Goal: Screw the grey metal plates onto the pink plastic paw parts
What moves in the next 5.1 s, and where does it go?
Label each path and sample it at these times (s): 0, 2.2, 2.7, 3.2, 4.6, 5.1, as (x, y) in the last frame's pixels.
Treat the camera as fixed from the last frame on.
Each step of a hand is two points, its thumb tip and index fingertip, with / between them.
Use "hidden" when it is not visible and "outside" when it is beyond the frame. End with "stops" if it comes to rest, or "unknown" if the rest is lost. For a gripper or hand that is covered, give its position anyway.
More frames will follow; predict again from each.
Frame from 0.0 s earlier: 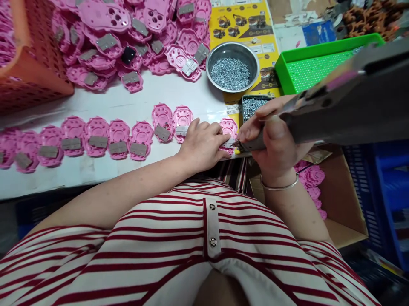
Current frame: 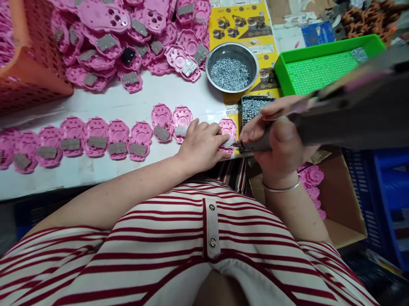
grey electric screwdriver: (332, 115) (327, 138) (317, 124) (310, 114) (343, 125) (335, 125)
right hand: (274, 123)/(262, 106) (314, 137)/(289, 120) unknown

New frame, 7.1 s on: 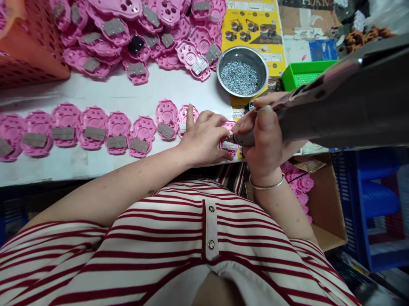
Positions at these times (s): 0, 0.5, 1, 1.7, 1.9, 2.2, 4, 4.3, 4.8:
grey electric screwdriver: (323, 110) (336, 124) (331, 144) (379, 143) (380, 136) (373, 130) (324, 139) (317, 124) (314, 119)
pink plastic paw part with grey plate: (229, 139) (231, 137) (233, 130) stops
pink plastic paw part with grey plate: (187, 121) (187, 121) (190, 120) (212, 129) (211, 129) (213, 129) stops
left hand: (230, 148)/(229, 138) (234, 149)/(230, 136) (195, 138)/(199, 125) (214, 145)/(221, 128) (214, 146)/(222, 128) (216, 146)/(223, 128) (221, 146)/(222, 129) (219, 146)/(218, 136) (217, 135)/(215, 132)
right hand: (226, 120)/(233, 102) (292, 111)/(274, 101) (346, 131)/(327, 115) (370, 123)/(351, 114) (359, 125)/(340, 111) (350, 110)/(329, 106) (347, 121)/(310, 101) (295, 107)/(278, 94) (293, 104)/(282, 89)

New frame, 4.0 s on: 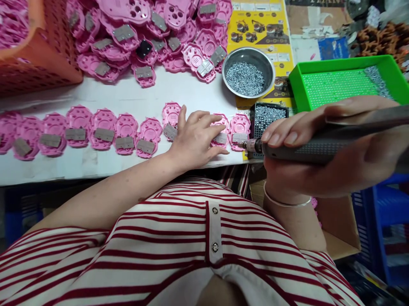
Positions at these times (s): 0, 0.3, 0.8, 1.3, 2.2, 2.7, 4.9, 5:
grey electric screwdriver: (336, 142) (328, 126) (324, 121) (319, 113) (315, 104) (311, 101) (325, 130) (324, 127)
left hand: (226, 148)/(227, 131) (224, 148)/(222, 138) (221, 137)/(220, 134) (220, 137)/(223, 136) (220, 139)/(222, 138) (219, 137)/(222, 137) (228, 144)/(226, 145) (227, 142)/(224, 145)
right hand: (361, 124)/(320, 102) (303, 109)/(285, 95) (301, 106)/(290, 90) (289, 100)/(278, 90) (281, 93)/(267, 87) (276, 93)/(263, 81) (337, 98)/(299, 92) (326, 111)/(298, 95)

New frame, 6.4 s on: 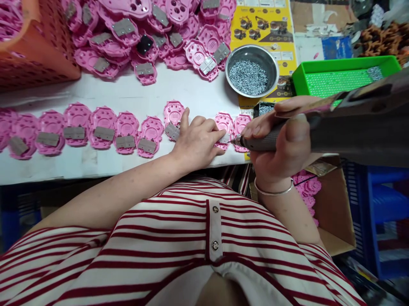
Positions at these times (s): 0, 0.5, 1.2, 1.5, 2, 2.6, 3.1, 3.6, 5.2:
grey electric screwdriver: hidden (323, 121) (397, 143) outside (399, 144) (327, 122) (318, 114) (316, 110) (315, 116)
left hand: (222, 147)/(225, 137) (222, 147)/(224, 139) (222, 147)/(220, 138) (220, 148)/(219, 139) (221, 148)/(220, 135) (222, 146)/(223, 118) (223, 145)/(225, 119) stops

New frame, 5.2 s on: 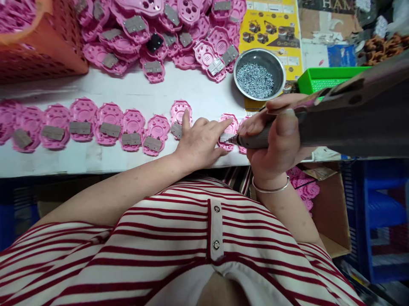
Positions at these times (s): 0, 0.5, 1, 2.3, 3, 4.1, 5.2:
grey electric screwdriver: (326, 123) hidden hidden (388, 147) hidden (335, 109) (324, 99)
left hand: (226, 147)/(230, 124) (226, 145)/(231, 124) (226, 145)/(230, 120) (225, 146)/(229, 122) (226, 148)/(224, 134) (226, 144)/(226, 136) (227, 148)/(228, 137)

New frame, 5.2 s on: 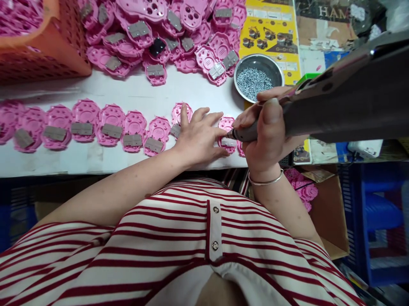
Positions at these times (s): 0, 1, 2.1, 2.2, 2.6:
grey electric screwdriver: (320, 105) (345, 112) (400, 195) (405, 192) outside
pink plastic paw part with grey plate: (242, 143) (242, 143) (246, 127) (246, 123) (244, 122)
pink plastic paw part with grey plate: (227, 135) (228, 135) (228, 123) (228, 120) (228, 113)
left hand: (227, 149)/(228, 139) (228, 150)/(227, 136) (242, 142)/(247, 135) (245, 146)/(244, 131) (232, 128)/(238, 126)
right hand: (256, 99)/(252, 96) (318, 92)/(290, 90) (407, 171)/(381, 160) (407, 172)/(380, 157) (363, 157)/(361, 149)

